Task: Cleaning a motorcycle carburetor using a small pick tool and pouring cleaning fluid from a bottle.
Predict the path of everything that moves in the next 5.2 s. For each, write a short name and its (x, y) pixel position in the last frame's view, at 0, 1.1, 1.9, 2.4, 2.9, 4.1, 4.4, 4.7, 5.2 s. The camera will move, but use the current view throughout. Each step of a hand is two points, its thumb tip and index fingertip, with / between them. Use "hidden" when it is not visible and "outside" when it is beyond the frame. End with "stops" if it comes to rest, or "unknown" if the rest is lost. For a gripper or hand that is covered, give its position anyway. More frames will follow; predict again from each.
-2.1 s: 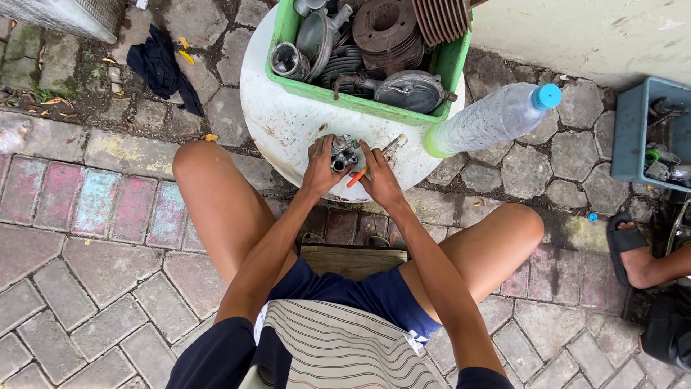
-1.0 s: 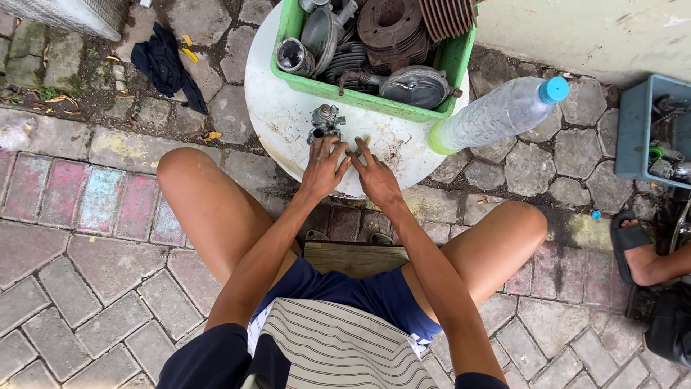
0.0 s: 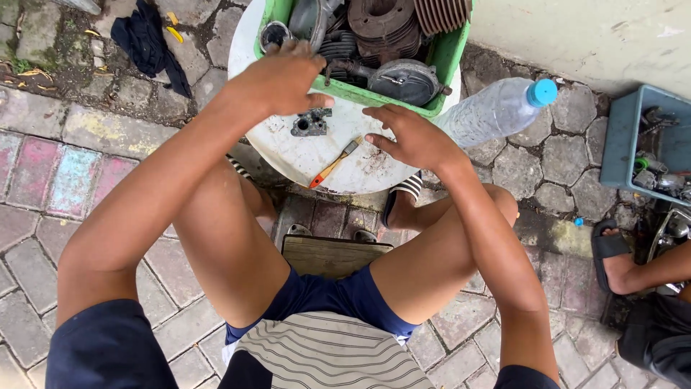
silver carburetor with protruding tubes: hidden outside outside (369, 71) (387, 138) (382, 149) (381, 149) (379, 141) (379, 141)
clear plastic bottle with blue cap: (491, 112) (491, 112) (491, 112) (491, 112) (491, 112) (491, 112) (491, 112) (494, 122) (503, 127)
left hand: (330, 106)/(325, 62) outside unknown
right hand: (367, 138)/(363, 110) outside outside (377, 91)/(377, 49) (395, 152)/(399, 119) (414, 191)/(416, 186) (459, 171)/(483, 148) (455, 147)/(495, 108) (455, 165)/(486, 122)

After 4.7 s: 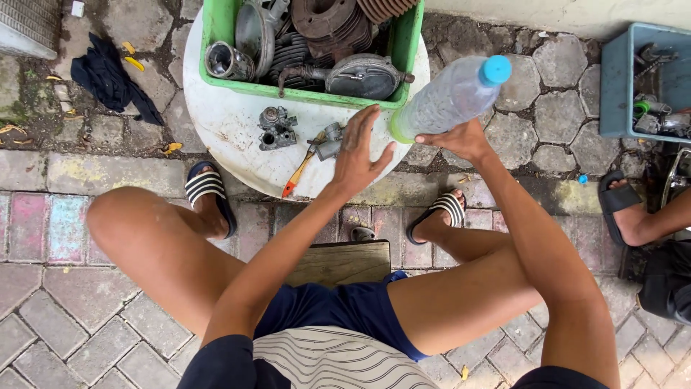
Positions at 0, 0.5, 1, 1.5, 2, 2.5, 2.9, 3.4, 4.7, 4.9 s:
silver carburetor with protruding tubes: (329, 140) (329, 140) (339, 140) (338, 141) (337, 141) (344, 142) (343, 135) (339, 131) (338, 141) (340, 139)
clear plastic bottle with blue cap: (447, 100) (452, 108) (442, 158) (434, 173) (434, 175) (442, 173) (449, 180) (453, 176) (470, 171) (465, 174)
left hand: (396, 146)/(379, 106) (436, 157)/(417, 112) (351, 164)/(329, 137) (346, 164)/(331, 139) (341, 164)/(333, 147) (343, 165)/(333, 131) (345, 153)/(331, 124) (344, 135)/(327, 124) (337, 153)/(329, 129) (337, 151)/(330, 128)
right hand: (419, 130)/(455, 80) (419, 151)/(445, 99) (440, 185)/(433, 143) (420, 196)/(423, 151) (416, 198)/(425, 152) (426, 193)/(431, 148) (432, 196)/(433, 151) (432, 194)/(435, 150) (449, 188)/(448, 143) (447, 191)/(444, 148)

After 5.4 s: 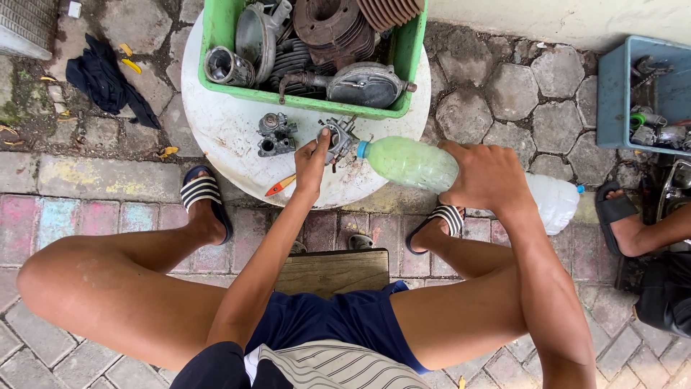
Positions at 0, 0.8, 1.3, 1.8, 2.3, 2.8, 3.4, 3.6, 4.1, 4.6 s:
silver carburetor with protruding tubes: (338, 140) (339, 151) (333, 153) (335, 149) (343, 158) (343, 174) (337, 176) stops
small orange-handled brush: (284, 183) (284, 183) (284, 183) (284, 183) (284, 183) (284, 183) (283, 178) (279, 183) (271, 174) (350, 189)
clear plastic bottle with blue cap: (470, 179) (456, 176) (437, 176) (447, 118) (415, 127) stops
left hand: (326, 131)/(331, 145) (335, 157)/(337, 157) (313, 147)/(332, 154) (327, 155)/(333, 158) (353, 165)/(334, 155) (365, 189)/(337, 164) (321, 194)/(298, 179) (281, 190)/(272, 180) (267, 192)/(257, 184) (340, 197)/(315, 172)
right hand: (447, 195)/(444, 149) (436, 197)/(430, 153) (431, 199)/(417, 154) (419, 169)/(443, 110) (378, 162)/(404, 119) (365, 209)/(373, 196) (313, 168)/(304, 163) (308, 175)/(300, 171) (287, 176)/(274, 168) (344, 177)/(348, 177)

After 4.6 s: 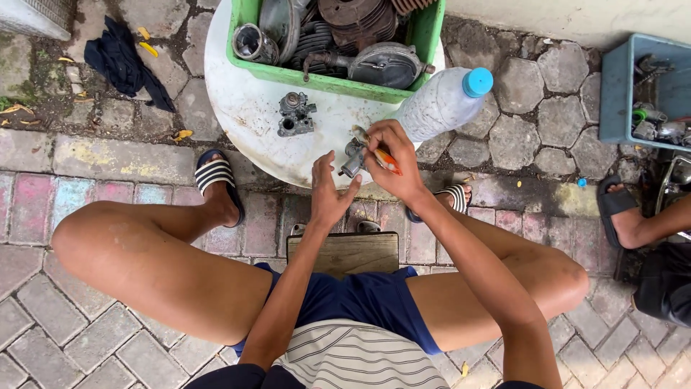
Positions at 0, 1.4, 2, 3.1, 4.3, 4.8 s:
silver carburetor with protruding tubes: (354, 157) (342, 132) (338, 123) stops
small orange-handled brush: (380, 152) (364, 153) (353, 147) (357, 141) (359, 142) (355, 145)
left hand: (356, 176)/(332, 153) (339, 173)/(333, 120) (330, 135)/(327, 127) (327, 149)/(323, 146) stops
right hand: (365, 151)/(371, 150) (354, 156)/(350, 145) (346, 153)/(338, 144) (351, 150)/(342, 139) (357, 155)/(351, 143) (351, 157)/(342, 147)

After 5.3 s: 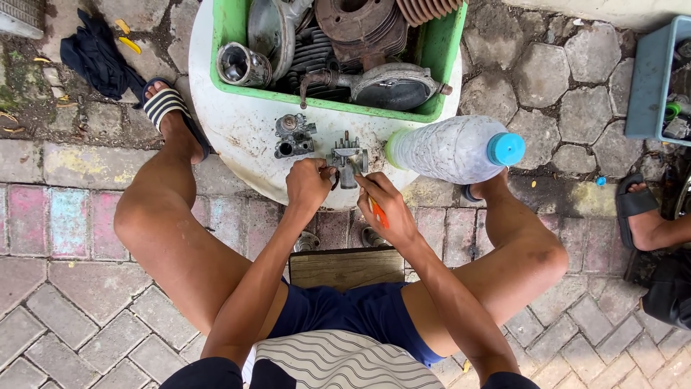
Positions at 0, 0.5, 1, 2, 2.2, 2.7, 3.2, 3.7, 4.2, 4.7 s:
small orange-handled brush: (370, 198) (374, 194) (377, 187) stops
right hand: (362, 192)/(352, 179) (365, 187)/(356, 174) (370, 178)/(361, 167) (372, 172)/(361, 164) (369, 177)/(358, 168) (376, 175)/(366, 166) (373, 178)/(363, 167) stops

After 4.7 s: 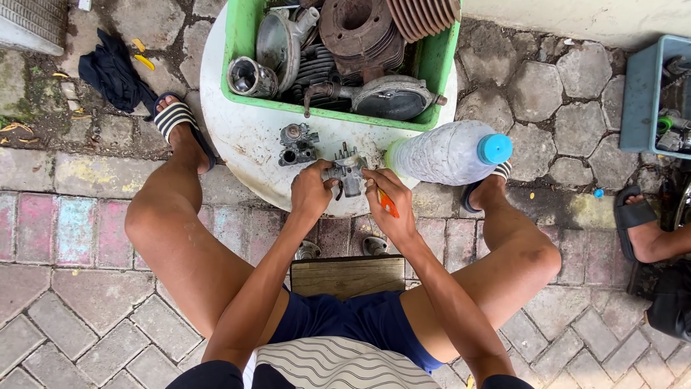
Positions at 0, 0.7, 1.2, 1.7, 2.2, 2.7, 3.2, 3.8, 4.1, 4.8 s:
small orange-handled brush: (379, 191) (380, 194) (377, 193) (382, 192) (372, 202) (389, 209) (365, 224) (370, 225) (378, 224) (389, 212)
left hand: (335, 182)/(331, 169) (336, 182)/(330, 169) (336, 182)/(330, 168) (336, 182)/(329, 169) (339, 188)/(330, 175) (337, 199)/(329, 192) (337, 197)/(350, 158) (336, 202)/(336, 166) (338, 197)/(336, 166) (355, 201)/(338, 163)
right hand: (372, 181)/(361, 174) (372, 181)/(363, 174) (369, 185)/(357, 179) (371, 182)/(361, 177) (367, 194)/(357, 184) (380, 197)/(368, 190) (356, 215)/(346, 203) (360, 215)/(350, 205) (367, 216)/(355, 209) (372, 199)/(365, 195)

